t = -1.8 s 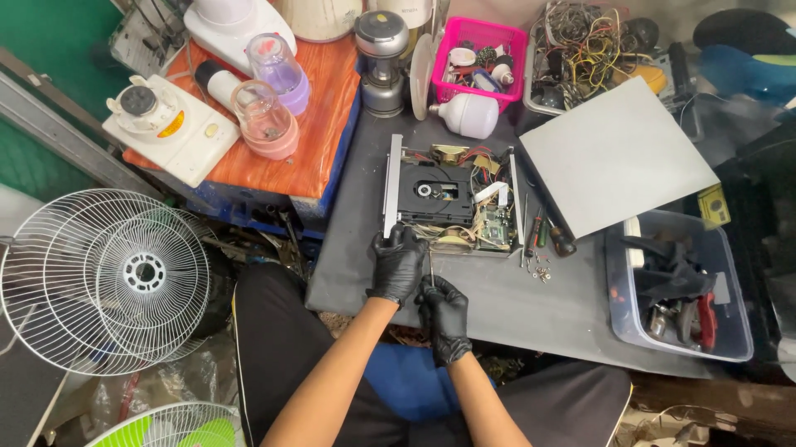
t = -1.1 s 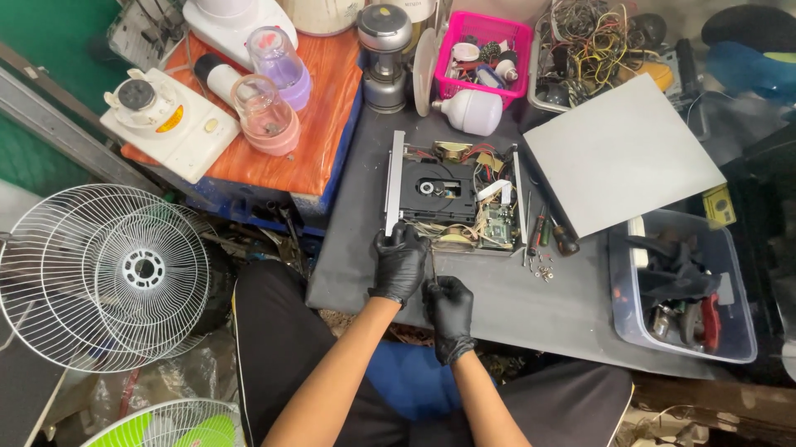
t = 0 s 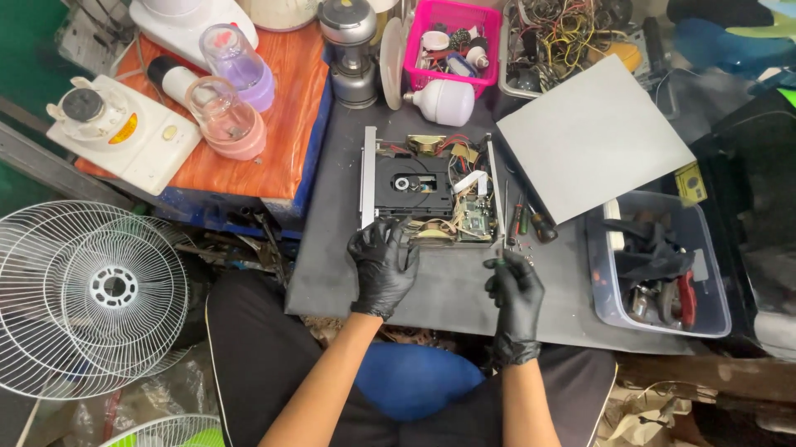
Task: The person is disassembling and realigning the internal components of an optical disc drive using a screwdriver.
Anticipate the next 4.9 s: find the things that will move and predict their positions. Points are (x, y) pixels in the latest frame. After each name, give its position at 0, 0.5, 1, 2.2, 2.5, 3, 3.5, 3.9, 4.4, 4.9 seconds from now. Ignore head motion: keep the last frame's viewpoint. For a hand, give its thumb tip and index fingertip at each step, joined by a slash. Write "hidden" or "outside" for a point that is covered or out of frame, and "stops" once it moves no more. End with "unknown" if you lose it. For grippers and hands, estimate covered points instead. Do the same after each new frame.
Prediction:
green-handled screwdriver: (502, 248) (537, 227) (555, 204) (511, 185) stops
left hand: (414, 251)/(409, 220) (462, 254)/(463, 218) (456, 253)/(463, 226) (412, 249)/(409, 240) (417, 249)/(410, 238) (448, 253)/(452, 226) (446, 257)/(455, 226) (422, 227)/(418, 198) (425, 221)/(422, 193) (397, 202)/(400, 188)
right hand: (499, 266)/(498, 253) (505, 255)/(513, 238) (502, 256)/(506, 243) (456, 245)/(457, 246) (458, 246)/(458, 246) (497, 237)/(505, 231) (496, 240)/(502, 235) (486, 251)/(491, 248) (487, 250)/(491, 236) (488, 256)/(494, 240)

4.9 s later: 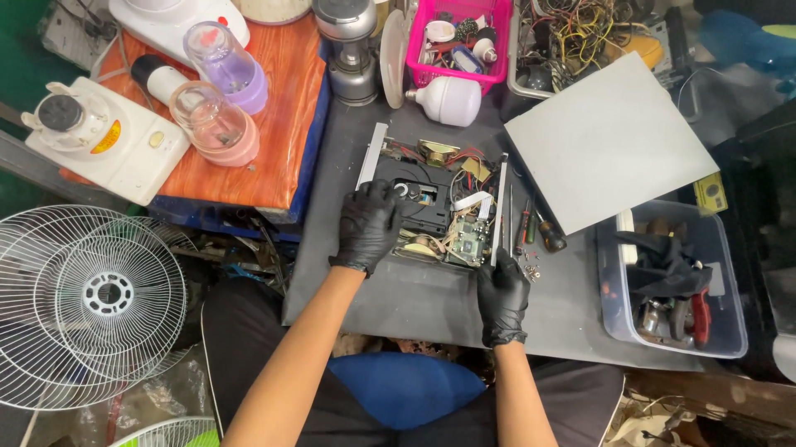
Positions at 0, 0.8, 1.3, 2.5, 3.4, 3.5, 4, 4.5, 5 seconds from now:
open disc player chassis: (430, 202) (430, 210) (427, 220) (427, 230) (425, 228) (423, 227) stops
left hand: (397, 212)/(400, 197) (376, 242)/(355, 218) (383, 243)/(343, 213) (423, 242)/(381, 189) (441, 258)/(422, 193) (435, 258)/(422, 191) (440, 259)/(415, 197) (434, 257)/(415, 192) (475, 262)/(463, 210)
right hand: (492, 267)/(498, 250) (504, 267)/(506, 251) (508, 267)/(514, 251) (509, 244)/(519, 229) (497, 253)/(514, 241) (504, 254)/(514, 243) (508, 253)/(513, 239) (500, 267)/(502, 259) (528, 272)/(526, 255)

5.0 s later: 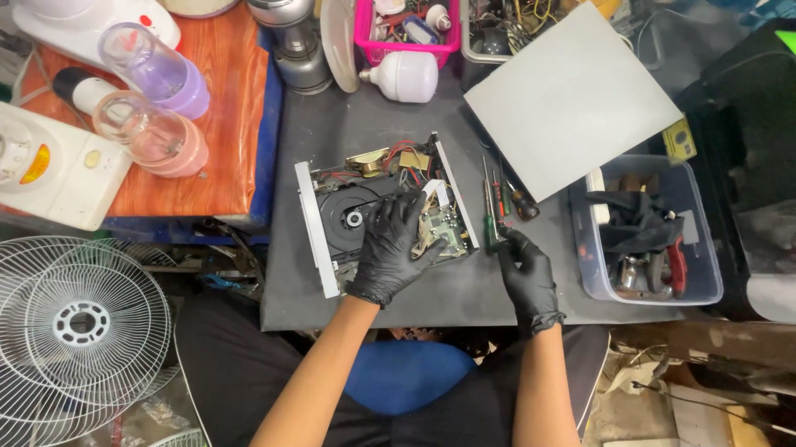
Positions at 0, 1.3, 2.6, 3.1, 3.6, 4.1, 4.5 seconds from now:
left hand: (443, 246)/(424, 195) (491, 256)/(488, 239) (486, 258)/(490, 240) (489, 254)/(489, 239) (490, 253)/(491, 239) (493, 253)/(492, 238) (496, 252)/(491, 238)
right hand: (500, 248)/(497, 231) (521, 233)/(521, 224) (498, 221)/(503, 222) (522, 232)/(526, 226) (510, 225)/(514, 220) (496, 223)/(503, 220) (514, 226)/(523, 225)

